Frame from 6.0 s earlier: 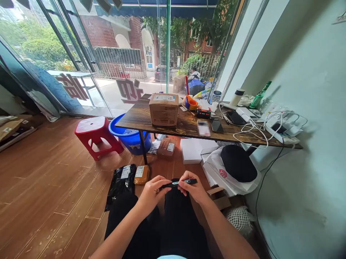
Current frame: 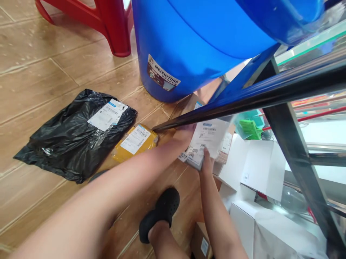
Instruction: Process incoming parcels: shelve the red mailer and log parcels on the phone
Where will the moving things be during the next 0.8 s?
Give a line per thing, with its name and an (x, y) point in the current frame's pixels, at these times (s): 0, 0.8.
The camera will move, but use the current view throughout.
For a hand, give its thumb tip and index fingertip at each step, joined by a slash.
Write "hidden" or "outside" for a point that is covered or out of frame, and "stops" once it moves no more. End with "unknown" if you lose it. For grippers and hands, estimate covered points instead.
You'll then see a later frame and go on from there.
white-grey labelled mailer: (208, 138) (195, 118)
right hand: (205, 149)/(206, 144) (205, 128)/(206, 129)

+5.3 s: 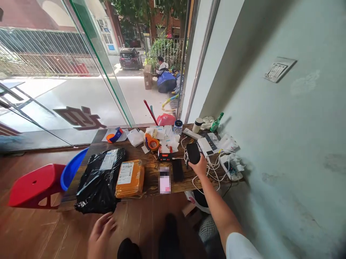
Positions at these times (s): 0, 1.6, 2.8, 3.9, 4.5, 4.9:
black smartphone: (193, 153) outside outside outside outside outside

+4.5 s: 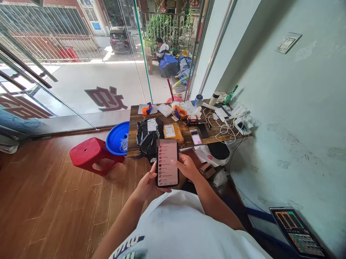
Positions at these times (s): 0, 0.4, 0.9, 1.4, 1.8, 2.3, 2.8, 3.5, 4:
left hand: (156, 173)/(161, 157) (155, 172)/(160, 157) (159, 175)/(162, 158) (160, 175)/(163, 158) (165, 178)/(159, 156) (168, 178)/(161, 156) (162, 174)/(162, 156) (160, 174)/(160, 156) (158, 174)/(161, 157)
right hand: (171, 163)/(168, 156) (167, 171)/(167, 153) (177, 149)/(170, 150) (175, 158)/(170, 151) (172, 179)/(169, 159) (172, 176)/(171, 158) (173, 177)/(171, 159) (171, 176)/(169, 157) (175, 161)/(175, 145)

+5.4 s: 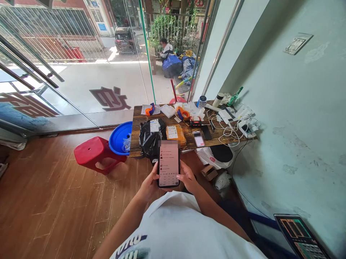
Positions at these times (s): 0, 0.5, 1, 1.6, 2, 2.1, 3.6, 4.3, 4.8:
black smartphone: (169, 164) (168, 163) (168, 163) (168, 163) (165, 163) (165, 162) (186, 132) (186, 129) (171, 126)
left hand: (160, 175)/(163, 158) (161, 175)/(162, 157) (160, 174)/(161, 156) (160, 174)/(161, 157) (157, 174)/(159, 157) (157, 174)/(159, 157) (188, 141)/(178, 132) (186, 140)/(176, 131) (170, 133)/(163, 127)
right hand: (176, 173)/(171, 161) (177, 168)/(170, 162) (176, 180)/(171, 163) (173, 175)/(170, 165) (171, 172)/(167, 163) (171, 171)/(166, 162) (193, 131)/(187, 126) (197, 134)/(188, 128) (179, 131)/(172, 125)

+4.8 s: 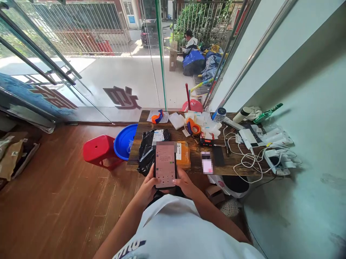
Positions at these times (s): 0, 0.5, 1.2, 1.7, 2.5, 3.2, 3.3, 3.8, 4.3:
black smartphone: (165, 165) (160, 161) (174, 154) (174, 154) (170, 157) (163, 159) stops
left hand: (161, 179)/(157, 160) (156, 170)/(156, 159) (171, 162)/(170, 155) (170, 162)/(171, 155) (163, 166)/(167, 154) (155, 173)/(156, 153) (157, 173)/(156, 153) (158, 174)/(158, 154) (152, 173)/(157, 154)
right hand: (172, 180)/(167, 165) (162, 168)/(164, 159) (174, 162)/(177, 152) (174, 162)/(177, 152) (175, 165)/(173, 153) (166, 169)/(165, 157) (166, 170)/(165, 157) (164, 173)/(165, 159) (165, 173)/(165, 158)

